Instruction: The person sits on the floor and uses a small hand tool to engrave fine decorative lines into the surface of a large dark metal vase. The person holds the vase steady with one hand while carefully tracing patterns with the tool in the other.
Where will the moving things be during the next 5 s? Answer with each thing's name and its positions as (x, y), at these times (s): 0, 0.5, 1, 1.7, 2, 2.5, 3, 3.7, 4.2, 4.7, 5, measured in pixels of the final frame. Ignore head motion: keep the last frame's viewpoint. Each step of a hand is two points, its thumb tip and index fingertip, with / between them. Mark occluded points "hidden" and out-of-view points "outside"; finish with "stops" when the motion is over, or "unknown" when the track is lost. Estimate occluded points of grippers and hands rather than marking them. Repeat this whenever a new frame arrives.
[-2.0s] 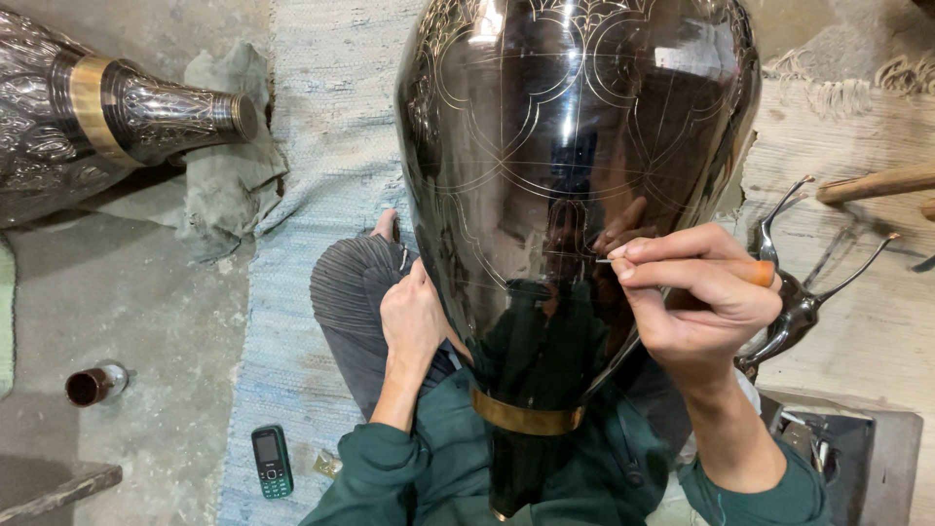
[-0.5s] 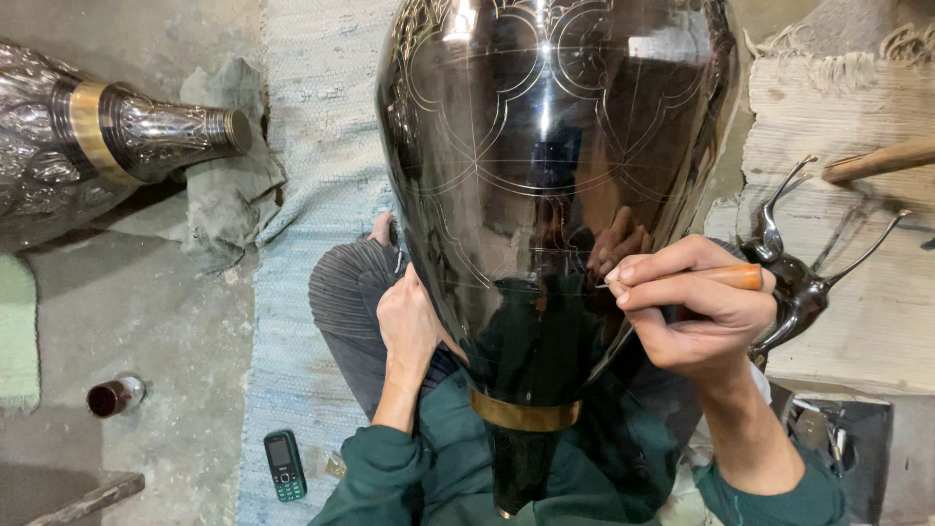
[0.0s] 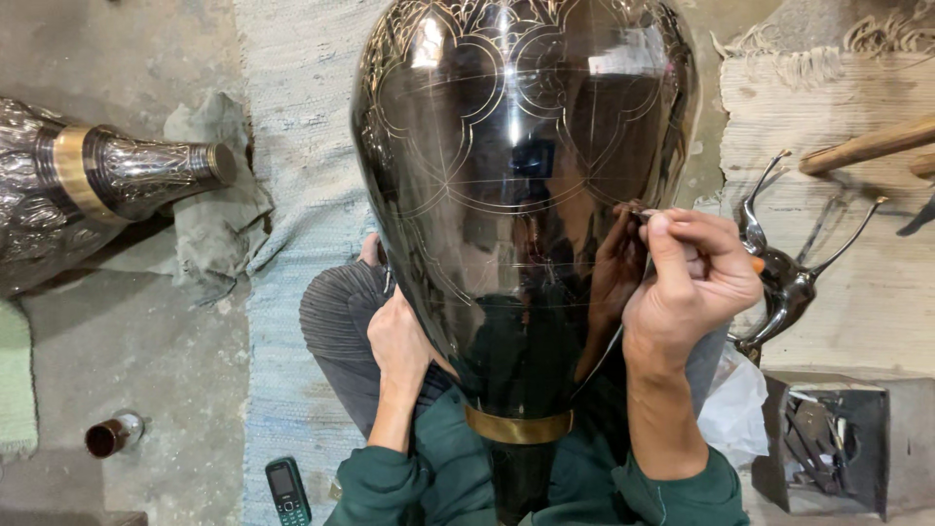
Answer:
engraving tool with orange handle: (701, 241) (702, 241) (696, 246) (693, 259) (690, 268) (688, 274) (685, 277) (680, 288) (680, 286) (677, 295) (674, 302)
right hand: (657, 221)/(671, 231) (655, 219)/(667, 231) (646, 226)/(660, 244) (646, 240)/(657, 251) (643, 247)/(656, 261) (641, 252)/(652, 266) (636, 254)/(645, 271) (635, 264)/(644, 279) (631, 261)/(641, 275) (629, 271)/(638, 286) (625, 276)/(634, 291)

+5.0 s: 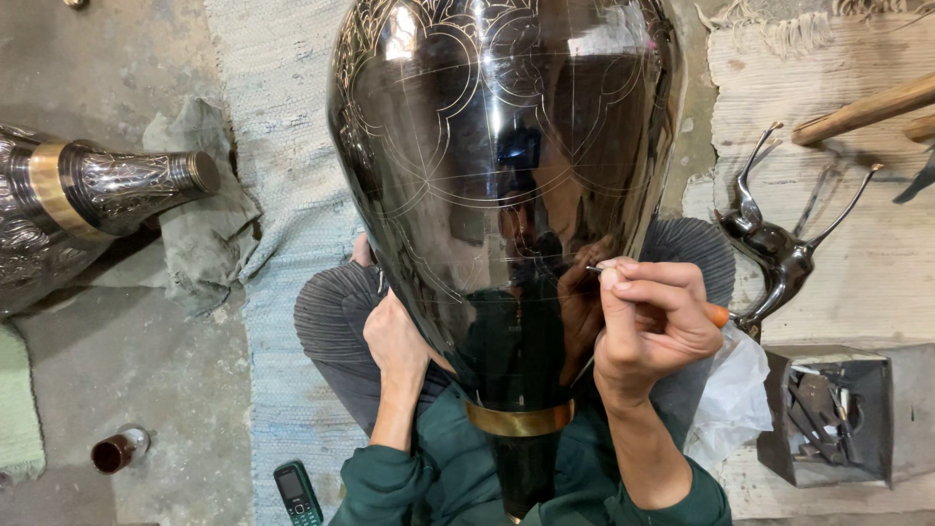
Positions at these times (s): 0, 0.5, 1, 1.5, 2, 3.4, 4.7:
large dark metal vase with brass band and fine line pattern: (507, 207) (508, 207) (506, 207) (502, 210) (506, 207) (532, 196) (547, 177)
engraving tool with orange handle: (660, 292) (644, 309) (645, 307) (672, 301) (672, 229) (684, 324) (558, 243)
left hand: (415, 298)/(414, 276) (416, 296)/(412, 273) (417, 299)/(414, 280) (381, 293)/(378, 256) (398, 324)/(391, 276) (468, 370)/(488, 360) (485, 363)/(511, 358)
right hand: (610, 269)/(620, 284) (588, 278)/(601, 294) (599, 291)/(610, 304) (648, 288)/(647, 261) (661, 203)/(641, 195) (624, 322)/(636, 295) (512, 249)/(497, 247)

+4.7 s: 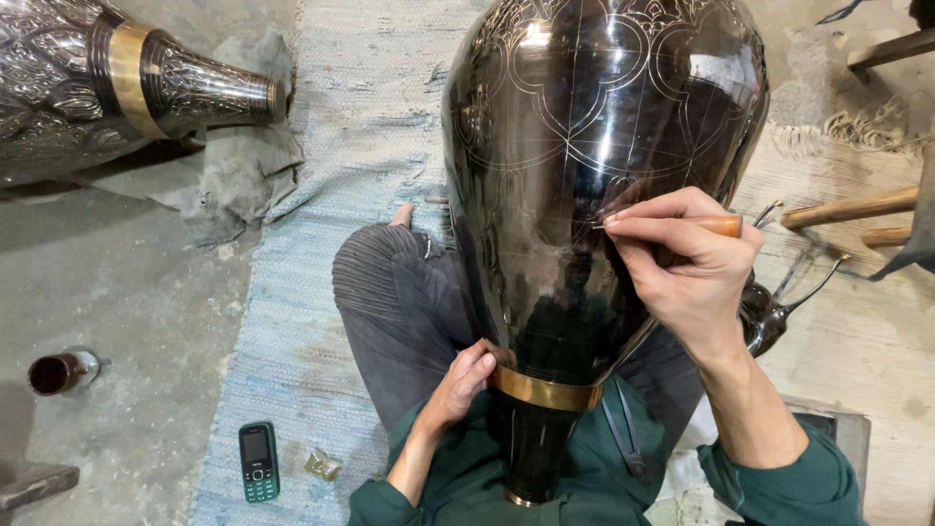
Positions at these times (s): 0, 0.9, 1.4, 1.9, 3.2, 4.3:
engraving tool with orange handle: (669, 225) (669, 238) (676, 257) (689, 263) (697, 279) (679, 230)
right hand: (616, 226)/(615, 217) (620, 246)/(614, 235) (627, 262)/(621, 256) (637, 254)/(642, 253) (645, 249)/(654, 258) (620, 220)/(623, 223)

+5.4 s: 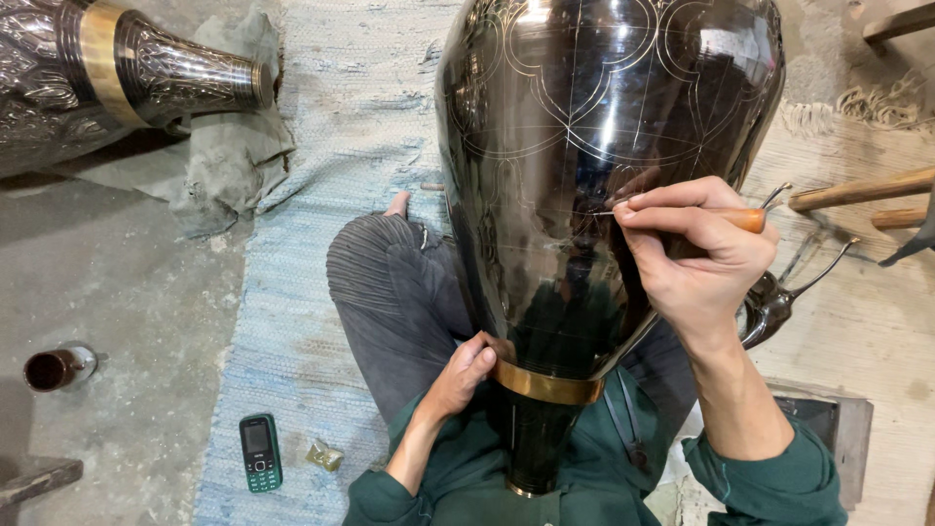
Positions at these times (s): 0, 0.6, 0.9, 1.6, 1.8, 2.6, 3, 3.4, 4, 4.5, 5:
large dark metal vase with brass band and fine line pattern: (592, 190) (592, 191) (581, 193) (565, 192) (562, 190) (562, 190) (589, 193) stops
engraving tool with orange handle: (682, 218) (712, 230) (752, 244) (772, 232) (777, 172) (816, 144) (705, 217) (687, 217) (687, 217) (691, 239) (695, 262)
left hand: (491, 350)/(499, 359) (489, 351)/(497, 358) (483, 353)/(490, 362) (486, 391)/(492, 348) (493, 407)/(493, 357) (468, 387)/(556, 400) (485, 391)/(568, 400) stops
right hand: (619, 202)/(623, 210) (650, 225)/(660, 230) (704, 235)/(721, 240) (760, 195)/(751, 185) (790, 128)/(755, 124) (768, 131)/(794, 75) (633, 220)/(645, 195) (623, 215)/(630, 204) (629, 219)/(623, 214) (638, 244)/(630, 241) (634, 257)/(633, 261)

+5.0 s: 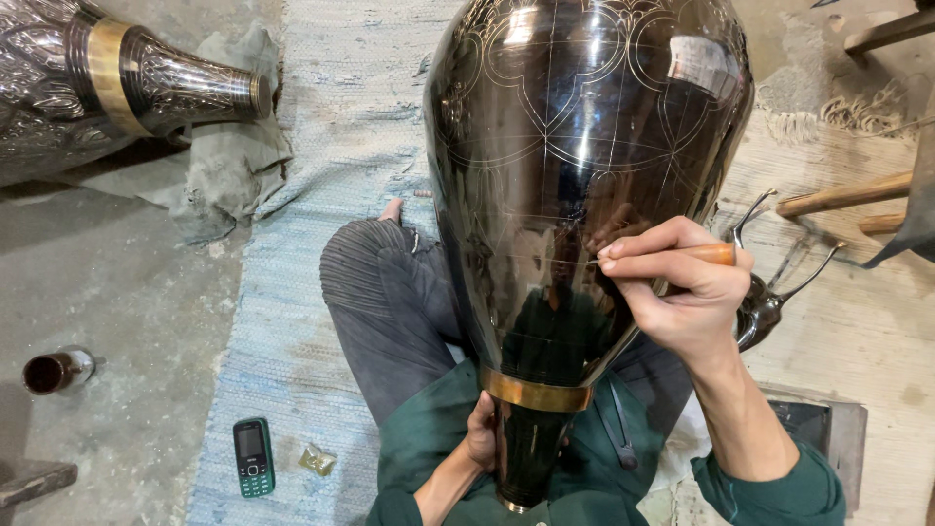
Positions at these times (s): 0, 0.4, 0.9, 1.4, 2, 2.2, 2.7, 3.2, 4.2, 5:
large dark metal vase with brass band and fine line pattern: (576, 199) (575, 199) (574, 201) (573, 202) (573, 201) (574, 201) (571, 202) (563, 200) (546, 204) (552, 202)
engraving tool with orange handle: (665, 257) (695, 253) (699, 254) (693, 259) (673, 281) (668, 287) (672, 281) (783, 229) (699, 229) (700, 234)
left hand: (480, 391)/(560, 394) (479, 390)/(559, 392) (483, 390)/(560, 396) (484, 392)/(557, 392) (485, 391)/(555, 390) (484, 393)/(555, 390) (483, 391)/(556, 392) (511, 431)/(524, 390) (467, 433)/(552, 441) (474, 427)/(565, 436)
right hand: (609, 254)/(606, 257) (637, 233)/(650, 240) (644, 225)/(659, 232) (638, 229)/(649, 235) (619, 256)/(629, 265) (615, 263)/(623, 271) (626, 264)/(630, 272) (749, 208)/(772, 196) (640, 222)/(656, 216) (636, 216)/(651, 217)

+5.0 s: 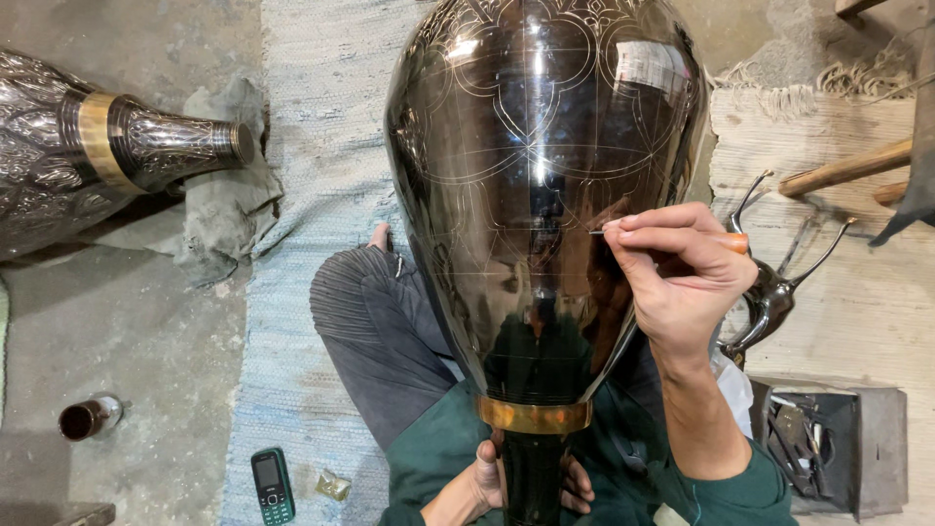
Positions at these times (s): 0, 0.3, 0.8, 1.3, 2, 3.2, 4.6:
engraving tool with orange handle: (672, 238) (670, 246) (666, 271) (663, 259) (650, 225) (665, 263) (689, 252)
right hand: (606, 224)/(618, 226) (603, 232)/(618, 237) (603, 261)/(616, 270) (600, 248)/(606, 248) (582, 223)/(587, 218) (603, 263)/(611, 269) (632, 229)/(644, 240)

